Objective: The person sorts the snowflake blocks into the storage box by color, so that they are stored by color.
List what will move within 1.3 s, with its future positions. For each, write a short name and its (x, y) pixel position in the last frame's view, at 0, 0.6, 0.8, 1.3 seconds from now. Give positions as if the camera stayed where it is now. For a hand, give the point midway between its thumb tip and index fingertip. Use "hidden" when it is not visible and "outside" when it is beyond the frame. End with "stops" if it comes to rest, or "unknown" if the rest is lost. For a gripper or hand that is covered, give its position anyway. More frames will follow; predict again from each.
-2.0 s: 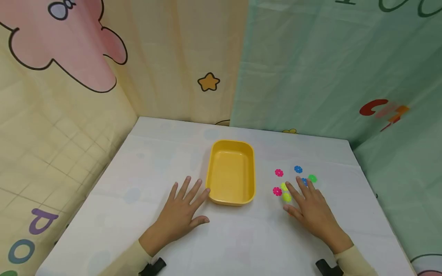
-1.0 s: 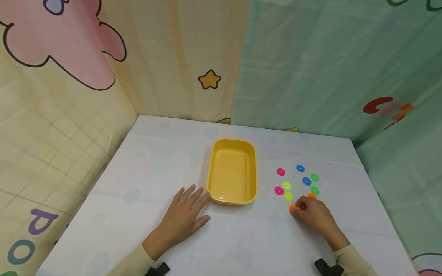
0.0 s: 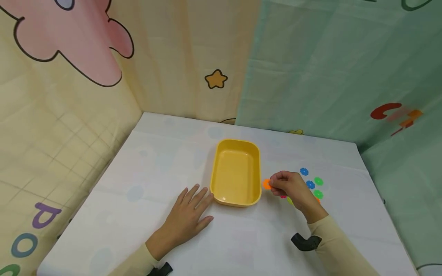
orange snowflake block: (268, 185) (241, 158) (235, 153) (229, 153)
right hand: (269, 181) (242, 156) (236, 152) (231, 153)

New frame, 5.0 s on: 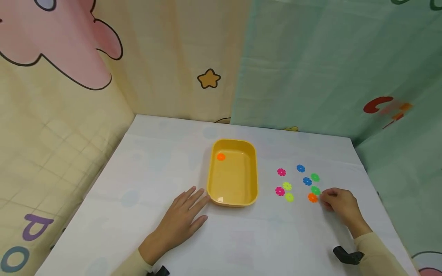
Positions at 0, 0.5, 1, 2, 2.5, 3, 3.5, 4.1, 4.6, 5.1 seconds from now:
orange snowflake block: (313, 198) (313, 198) (313, 197) (310, 199) (300, 185) (282, 169) (260, 154) (238, 150) (231, 153) (229, 158)
left hand: (206, 210) (206, 209) (206, 210) (205, 210) (206, 210) (205, 209) (209, 204) (213, 201) stops
right hand: (323, 197) (320, 199) (315, 198) (314, 198) (303, 184) (285, 166) (262, 152) (239, 148) (232, 153) (233, 157)

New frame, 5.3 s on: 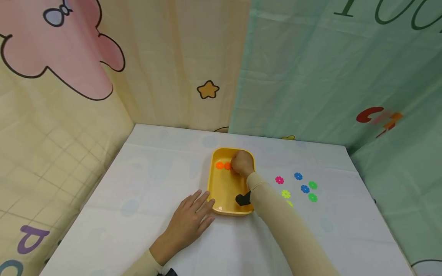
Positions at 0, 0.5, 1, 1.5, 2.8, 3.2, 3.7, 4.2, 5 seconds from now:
green snowflake block: (313, 185) (313, 185) (313, 185) (313, 185) (313, 185) (313, 186) (313, 186) (308, 182) (286, 172)
right hand: (231, 165) (231, 160) (245, 155) (281, 162) (317, 184) (313, 185) (313, 187) (311, 180) (288, 169)

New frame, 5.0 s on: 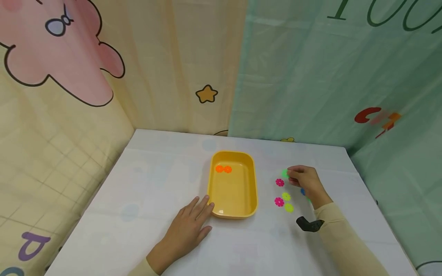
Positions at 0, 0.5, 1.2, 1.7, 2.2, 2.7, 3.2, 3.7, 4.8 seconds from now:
green snowflake block: (285, 174) (269, 170) (236, 168) (223, 173) (220, 177) stops
right hand: (287, 171) (270, 166) (237, 166) (225, 171) (223, 176) (222, 176) (224, 175) (241, 165) (318, 196)

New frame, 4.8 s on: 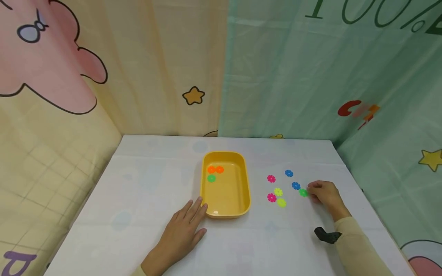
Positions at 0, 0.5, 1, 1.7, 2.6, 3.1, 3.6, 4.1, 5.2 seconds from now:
green snowflake block: (303, 192) (303, 192) (303, 193) (301, 195) (275, 170) (264, 163) (245, 159) (229, 160) (217, 174)
right hand: (309, 189) (303, 191) (304, 195) (304, 195) (278, 168) (266, 160) (247, 156) (230, 158) (219, 173)

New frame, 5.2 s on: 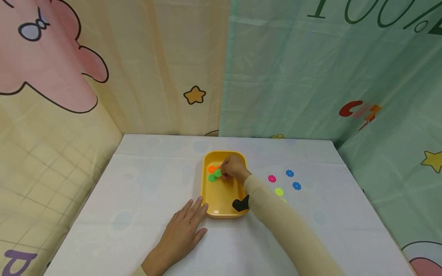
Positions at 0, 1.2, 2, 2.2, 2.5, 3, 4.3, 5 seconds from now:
blue snowflake block: (289, 173) (289, 173) (289, 173) (289, 173) (289, 173) (289, 173) (287, 174) (277, 170)
right hand: (220, 173) (219, 169) (255, 154) (266, 155) (275, 160) (288, 170) (287, 175) (280, 167)

